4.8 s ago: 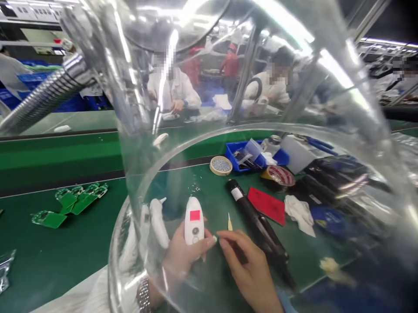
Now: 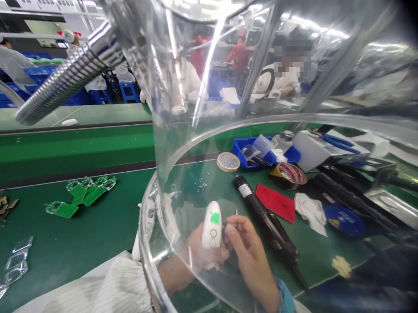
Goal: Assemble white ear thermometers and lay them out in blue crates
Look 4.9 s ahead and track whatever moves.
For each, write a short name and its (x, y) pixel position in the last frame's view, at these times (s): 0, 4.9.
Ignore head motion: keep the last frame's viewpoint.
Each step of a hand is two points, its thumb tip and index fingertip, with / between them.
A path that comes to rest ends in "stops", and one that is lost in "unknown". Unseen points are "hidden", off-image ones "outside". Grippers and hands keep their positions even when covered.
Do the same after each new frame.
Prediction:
right hand: (227, 223)/(225, 223) (221, 230)/(215, 208)

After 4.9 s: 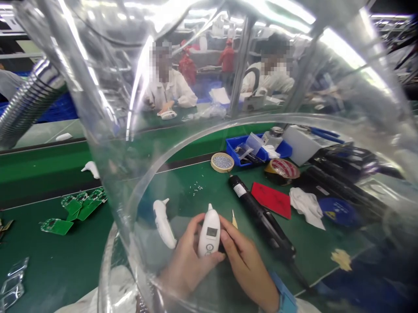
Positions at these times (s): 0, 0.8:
right hand: (220, 232)/(213, 210) (234, 236)/(225, 215)

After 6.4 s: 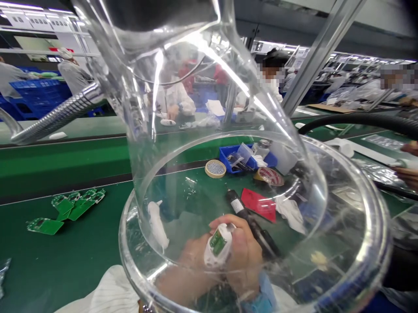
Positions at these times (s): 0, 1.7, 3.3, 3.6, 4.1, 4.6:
white ear thermometer body: (219, 245) (211, 244) (409, 269) (388, 269) (326, 269) (217, 228)
left hand: (231, 251)/(229, 249) (190, 228)/(194, 211) unknown
right hand: (237, 234)/(217, 224) (204, 264)/(200, 242) (414, 254)/(403, 251) unknown

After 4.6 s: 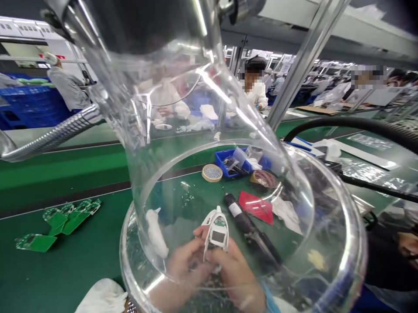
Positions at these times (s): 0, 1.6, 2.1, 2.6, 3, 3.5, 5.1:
white ear thermometer body: (216, 233) hidden (199, 214) (202, 213) (203, 214) hidden (206, 217)
white wiping cloth: hidden (291, 138) (272, 173) (238, 235) (216, 230) (216, 277) (245, 239)
right hand: (204, 248)/(198, 234) (286, 119)/(273, 127) unknown

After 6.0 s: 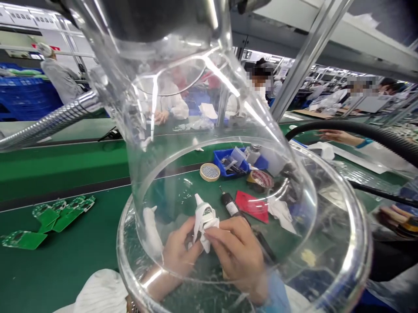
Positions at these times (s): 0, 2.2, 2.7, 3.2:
white ear thermometer body: (203, 217) (186, 221) (185, 222) hidden
white wiping cloth: (209, 230) (217, 258) (198, 240) (193, 244)
left hand: (208, 238)/(209, 222) (198, 224)/(198, 221) (199, 228)/(200, 226) unknown
right hand: (212, 238)/(206, 233) (218, 236)/(212, 244) (202, 228)/(195, 227) (200, 237)/(190, 233)

